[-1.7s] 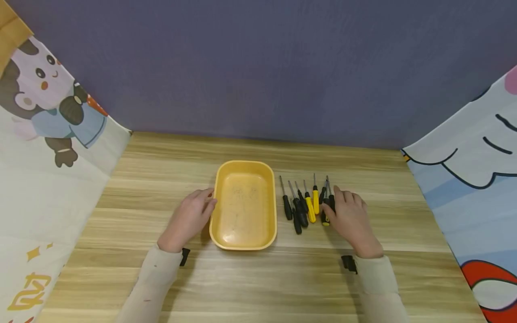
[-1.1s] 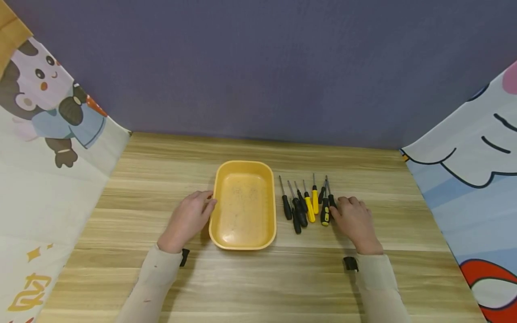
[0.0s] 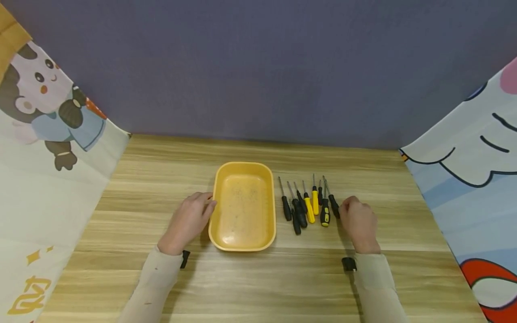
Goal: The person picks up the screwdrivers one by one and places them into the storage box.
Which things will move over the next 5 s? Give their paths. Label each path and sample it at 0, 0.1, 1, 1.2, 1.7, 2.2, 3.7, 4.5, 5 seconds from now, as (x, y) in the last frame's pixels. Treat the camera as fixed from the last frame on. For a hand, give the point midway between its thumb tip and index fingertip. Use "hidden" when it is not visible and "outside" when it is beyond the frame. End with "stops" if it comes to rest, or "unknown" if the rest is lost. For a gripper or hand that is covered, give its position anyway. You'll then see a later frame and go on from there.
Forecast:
black-handled screwdriver: (332, 200) (332, 199) (332, 198) (332, 194) (310, 184) (278, 180) (233, 199) stops
right hand: (348, 208) (345, 208) (339, 212) (341, 206) (320, 193) (287, 191) (235, 206) (249, 196) (289, 200)

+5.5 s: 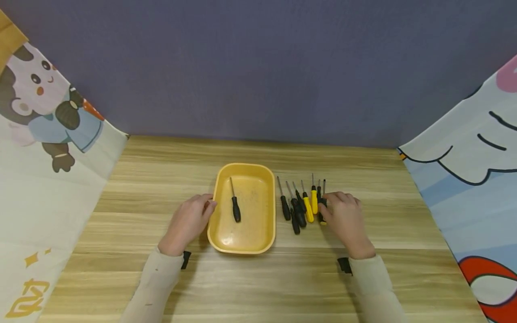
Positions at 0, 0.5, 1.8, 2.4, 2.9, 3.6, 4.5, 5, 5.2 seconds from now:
black and yellow screwdriver: (322, 205) (324, 206) (323, 195) (293, 184) (260, 183) (242, 196) (245, 202) stops
right hand: (324, 203) (328, 207) (330, 205) (300, 191) (268, 192) (243, 204) (250, 202) (272, 203) (282, 204)

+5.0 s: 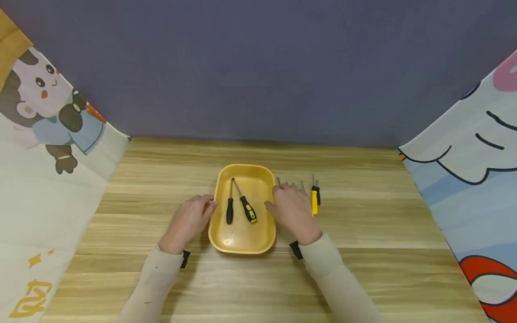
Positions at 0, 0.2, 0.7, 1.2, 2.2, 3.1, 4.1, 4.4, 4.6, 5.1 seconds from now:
yellow-handled screwdriver: (307, 203) (307, 203) (307, 203) (307, 203) (308, 201) (309, 197) (267, 181) (249, 185) (241, 191) (235, 200)
right hand: (272, 203) (283, 205) (310, 206) (316, 211) (314, 212) (316, 207) (274, 190) (256, 196) (246, 201) (240, 208)

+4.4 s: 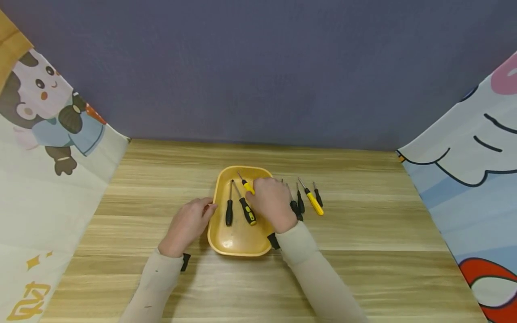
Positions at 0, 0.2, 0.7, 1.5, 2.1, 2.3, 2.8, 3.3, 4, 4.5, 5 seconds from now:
yellow-handled screwdriver: (248, 187) (240, 192) (235, 201) (236, 206) stops
yellow-handled screwdriver: (312, 198) (312, 198) (312, 198) (312, 198) (312, 198) (312, 198) (312, 198) (311, 197) (304, 193) (285, 184) (253, 178)
right hand: (255, 197) (245, 202) (240, 209) (246, 204) (280, 199) (296, 199) (317, 201) (317, 203) (307, 198) (288, 189) (256, 183)

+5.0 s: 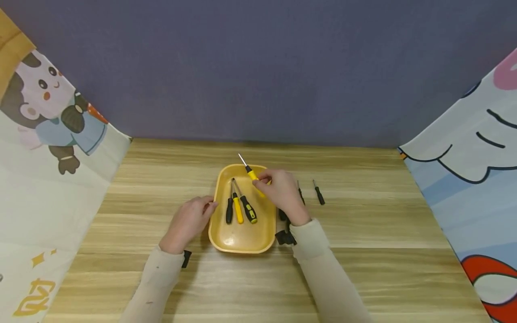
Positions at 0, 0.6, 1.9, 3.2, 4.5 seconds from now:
yellow-handled screwdriver: (253, 176) (241, 186) (239, 199) stops
right hand: (257, 181) (245, 192) (246, 196) (300, 205) (299, 212)

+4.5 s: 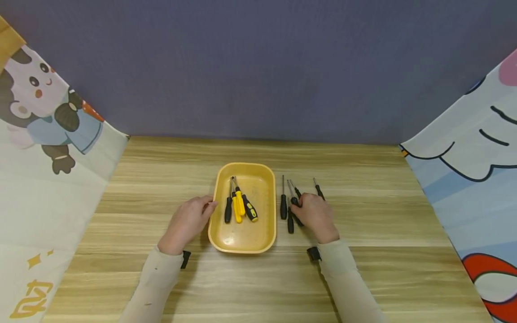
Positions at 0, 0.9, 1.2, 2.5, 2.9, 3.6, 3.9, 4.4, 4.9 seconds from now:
thick black-handled screwdriver: (296, 204) (288, 189) (271, 183) (230, 204) stops
right hand: (300, 211) (295, 198) (277, 192) (236, 201) (238, 199) (266, 191) (286, 192) (304, 198) (307, 203)

